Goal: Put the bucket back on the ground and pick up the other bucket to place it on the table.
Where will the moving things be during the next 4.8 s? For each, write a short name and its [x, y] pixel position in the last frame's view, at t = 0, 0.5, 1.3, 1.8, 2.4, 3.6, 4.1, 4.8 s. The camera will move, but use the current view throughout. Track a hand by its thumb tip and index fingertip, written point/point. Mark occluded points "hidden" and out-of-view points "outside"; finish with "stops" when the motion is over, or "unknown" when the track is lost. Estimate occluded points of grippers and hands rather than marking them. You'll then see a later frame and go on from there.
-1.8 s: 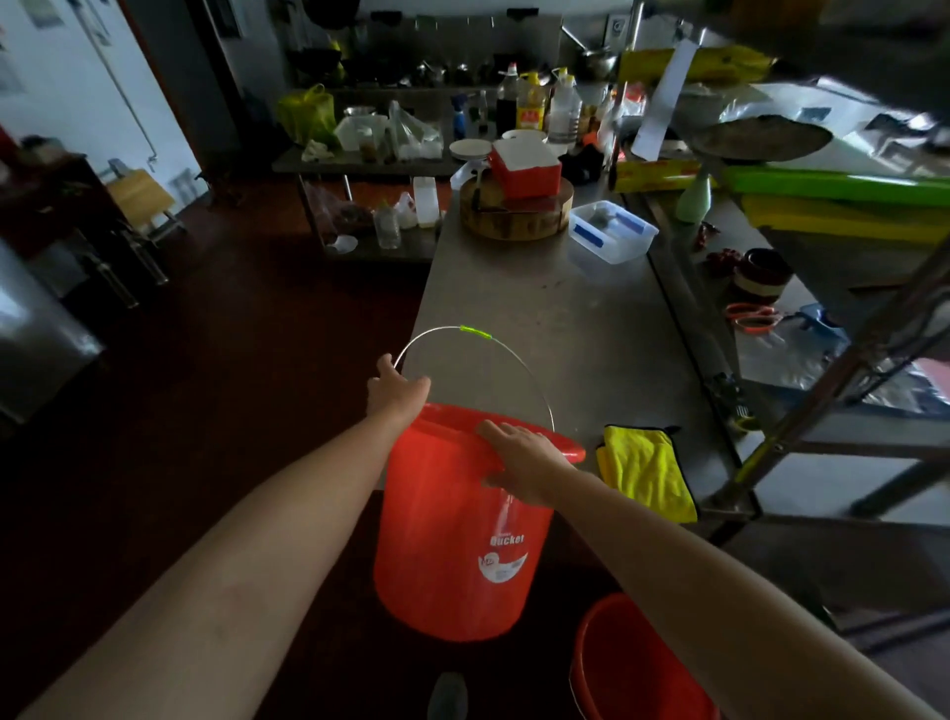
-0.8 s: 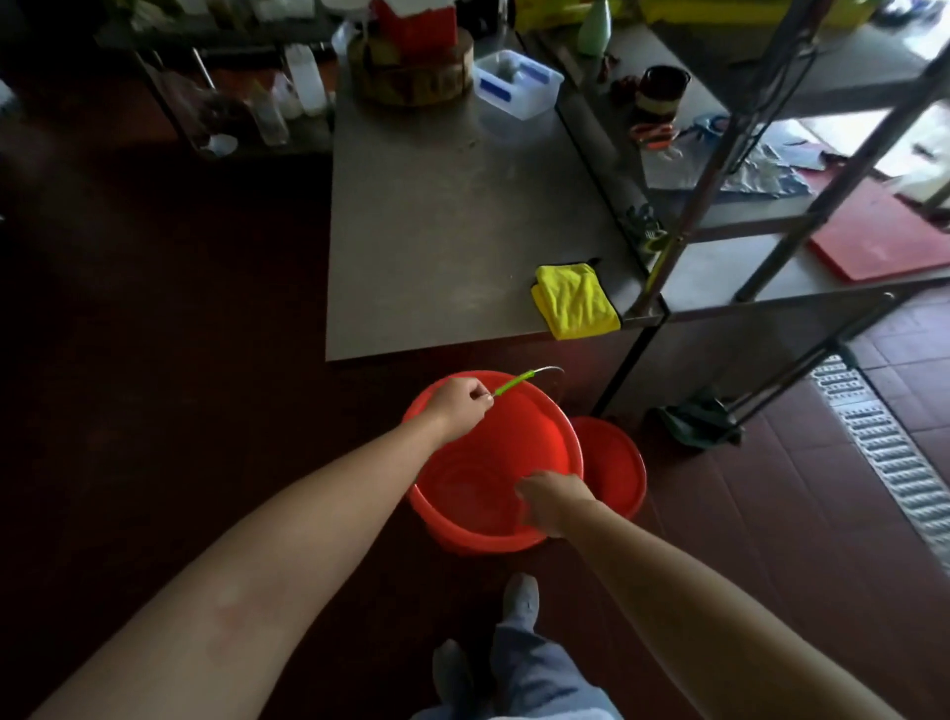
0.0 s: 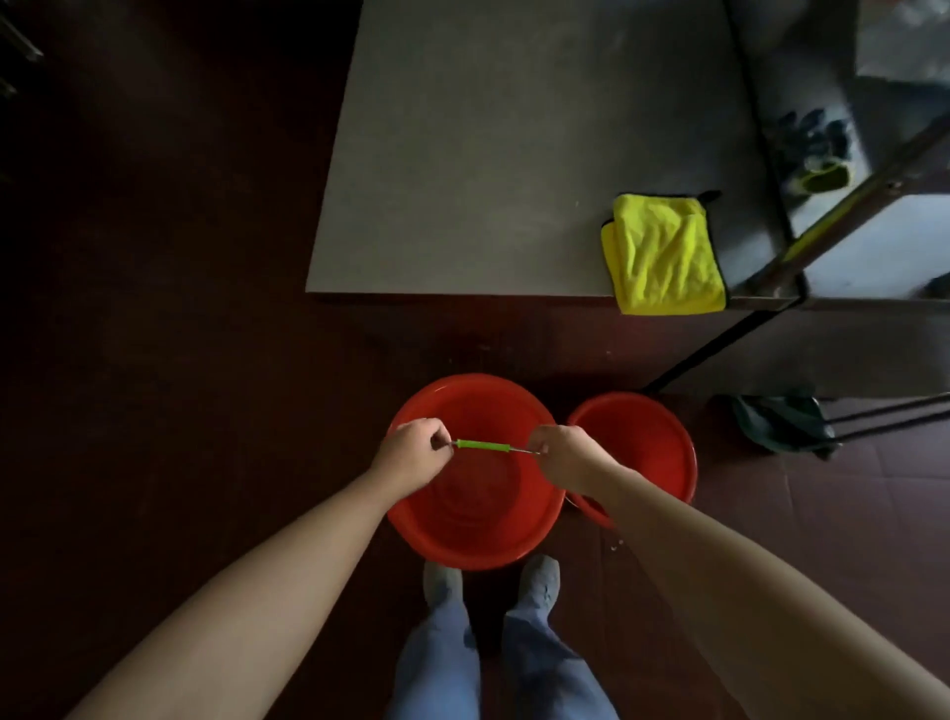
red plastic bucket: [475, 471] [479, 453] [491, 429] stops
red plastic bucket: [635, 457] [635, 457] [635, 457] [635, 457] [635, 457] [668, 480] [726, 495] [711, 448]
left hand: [451, 448]/[448, 449] [461, 446]/[463, 446] [462, 466]/[462, 479] [488, 473]/[486, 479] [590, 474]/[594, 472] [627, 430]/[621, 417] [649, 404]/[660, 416] [567, 266]/[566, 300]
right hand: [550, 456]/[525, 452] [531, 461]/[512, 452] [528, 485]/[517, 477] [562, 497]/[552, 492] [663, 513]/[659, 502] [745, 503]/[734, 505] [914, 515]/[844, 522] outside

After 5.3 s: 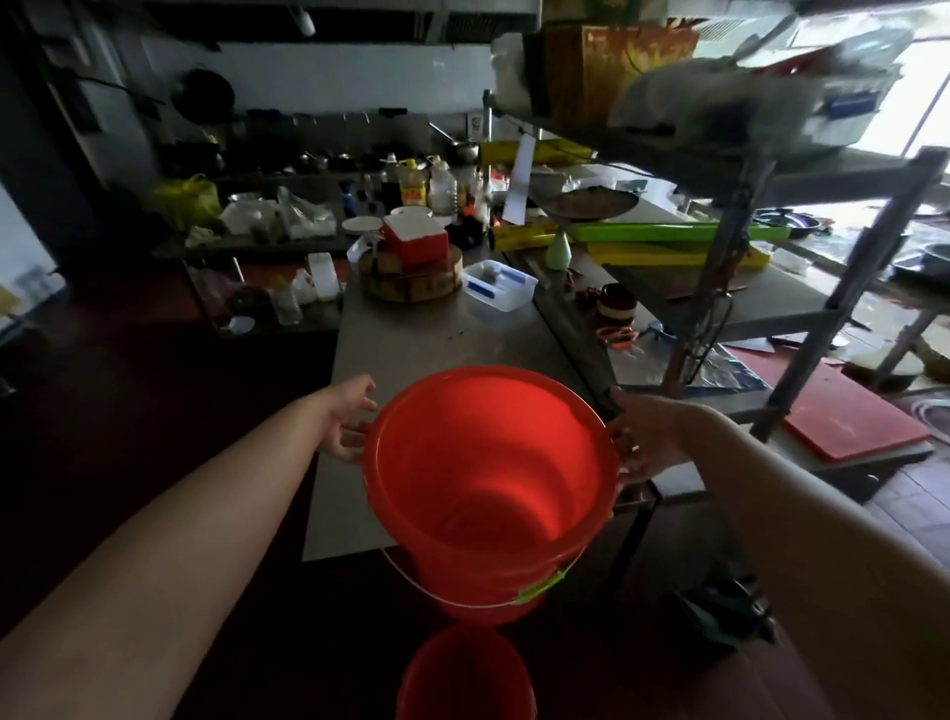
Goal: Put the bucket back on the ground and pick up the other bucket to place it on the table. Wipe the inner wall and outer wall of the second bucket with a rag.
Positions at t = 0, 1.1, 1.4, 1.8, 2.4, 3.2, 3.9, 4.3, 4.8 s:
red plastic bucket: [488, 485] [408, 418] stops
yellow rag with black trim: [559, 470] [559, 470] [559, 470] [559, 470] [559, 470] [559, 470] [586, 458] [572, 389] [509, 332]
left hand: [375, 389]/[382, 412] [331, 359]/[336, 366] [343, 359]/[348, 373] [435, 350]/[438, 360] [547, 411]/[550, 415] [556, 512]/[539, 515] [579, 427]/[569, 430] [547, 360]/[543, 340] [450, 298]/[453, 304]
right hand: [610, 390]/[595, 443] [488, 367]/[485, 397] [487, 368]/[484, 395] [529, 349]/[525, 378] [576, 403]/[579, 417] [587, 497]/[587, 505] [590, 439]/[586, 433] [566, 365]/[571, 362] [503, 304]/[509, 302]

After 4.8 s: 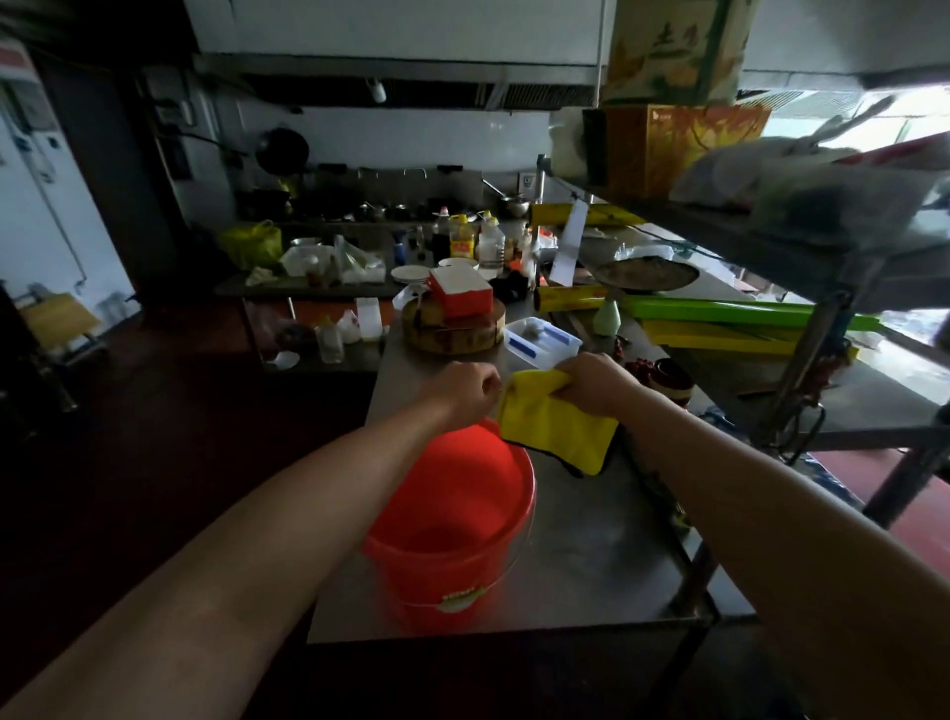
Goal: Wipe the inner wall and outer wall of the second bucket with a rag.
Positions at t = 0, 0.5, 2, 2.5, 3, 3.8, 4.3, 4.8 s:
red plastic bucket: [450, 527] [450, 527] [437, 506] [436, 500] [444, 491] [447, 495] [449, 496] [455, 494]
yellow rag with black trim: [557, 422] [442, 497] [464, 553] [460, 548] [476, 533] [478, 546] [486, 541] [517, 519]
left hand: [495, 384]/[497, 389] [377, 498]/[378, 506] [359, 518]/[370, 506] [398, 556]/[401, 537] [401, 547]/[402, 526] [432, 557]/[428, 540] [414, 560]/[416, 539] [404, 545]/[410, 526]
right hand: [552, 392]/[558, 389] [441, 487]/[431, 475] [432, 593]/[430, 537] [419, 583]/[430, 538] [444, 567]/[453, 526] [444, 581]/[457, 536] [460, 584]/[449, 527] [495, 563]/[487, 521]

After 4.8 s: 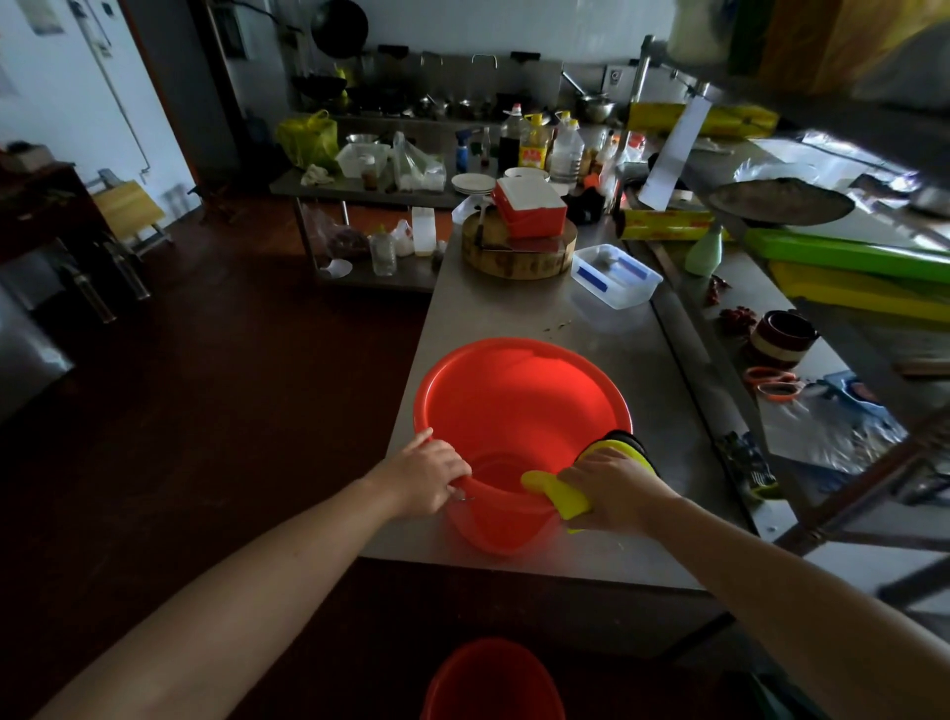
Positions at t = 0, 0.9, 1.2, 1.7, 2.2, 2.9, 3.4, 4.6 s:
red plastic bucket: [520, 441] [520, 443] [518, 447] [524, 442] [525, 440] [530, 434] [534, 430] [544, 460]
yellow rag with black trim: [589, 480] [572, 492] [571, 497] [568, 499] [566, 495] [575, 491] [608, 464] [606, 544]
left hand: [465, 492]/[471, 471] [503, 516]/[500, 487] [485, 512]/[489, 494] [504, 513]/[506, 488] [501, 514]/[502, 485] [494, 505]/[495, 478] [465, 467]/[480, 450] [491, 571]/[478, 534]
right hand: [563, 526]/[554, 477] [529, 533]/[539, 487] [544, 543]/[548, 491] [526, 539]/[536, 492] [533, 532]/[537, 483] [549, 530]/[531, 473] [573, 512]/[554, 464] [563, 575]/[568, 549]

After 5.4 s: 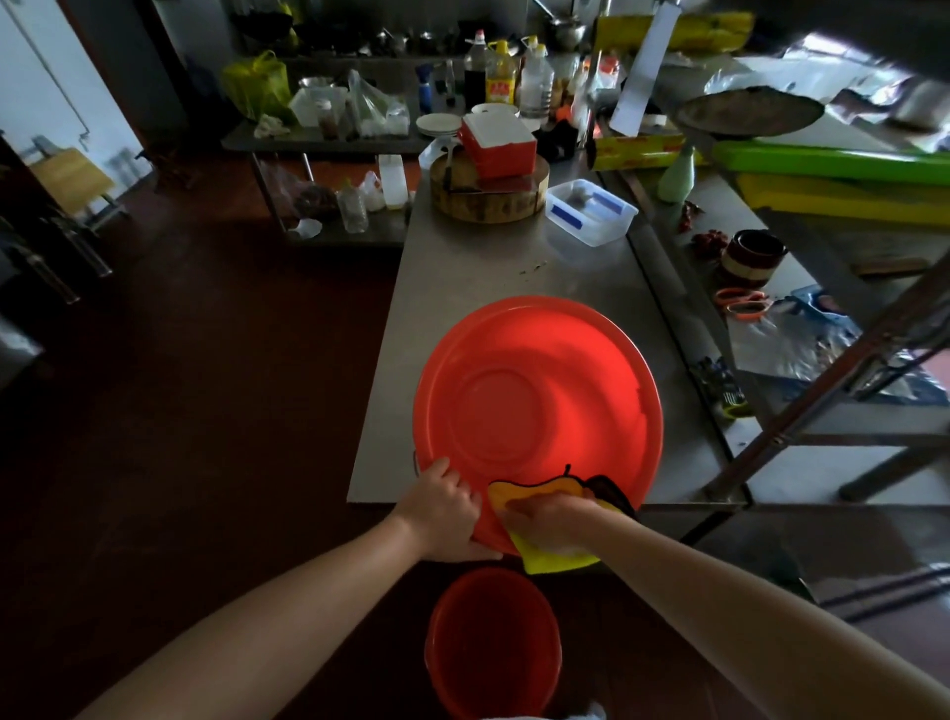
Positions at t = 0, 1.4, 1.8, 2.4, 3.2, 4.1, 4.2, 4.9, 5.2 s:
yellow rag with black trim: [558, 520] hidden hidden [531, 491] [571, 517] [533, 480] [536, 485] [549, 509] [539, 482]

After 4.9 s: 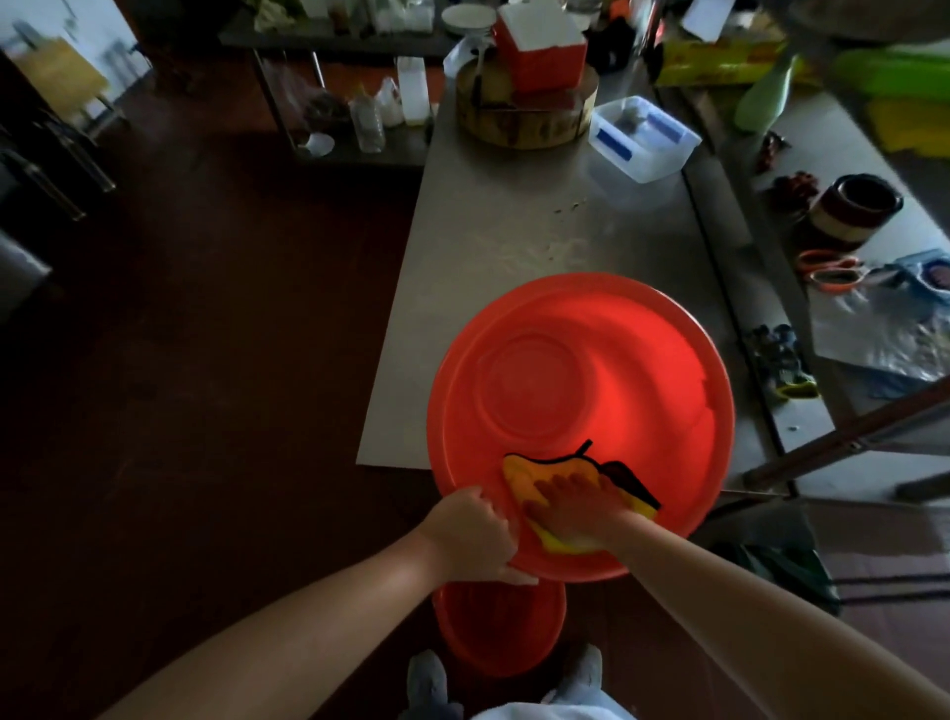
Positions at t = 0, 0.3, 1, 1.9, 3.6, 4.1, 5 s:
red plastic bucket: [579, 425] [588, 417] [585, 421] [565, 395] [577, 413] [583, 422] [591, 429]
yellow rag with black trim: [574, 499] [565, 466] [580, 535] [594, 497] [611, 431] [589, 481] [633, 505]
left hand: [532, 582]/[482, 539] [536, 579]/[488, 540] [519, 574]/[477, 522] [542, 562]/[506, 517] [551, 571]/[503, 526] [542, 580]/[499, 531] [537, 584]/[493, 542]
right hand: [532, 503]/[539, 480] [533, 461]/[530, 446] [538, 582]/[542, 504] [577, 566]/[560, 492] [587, 451]/[601, 422] [557, 495]/[562, 471] [583, 525]/[597, 496]

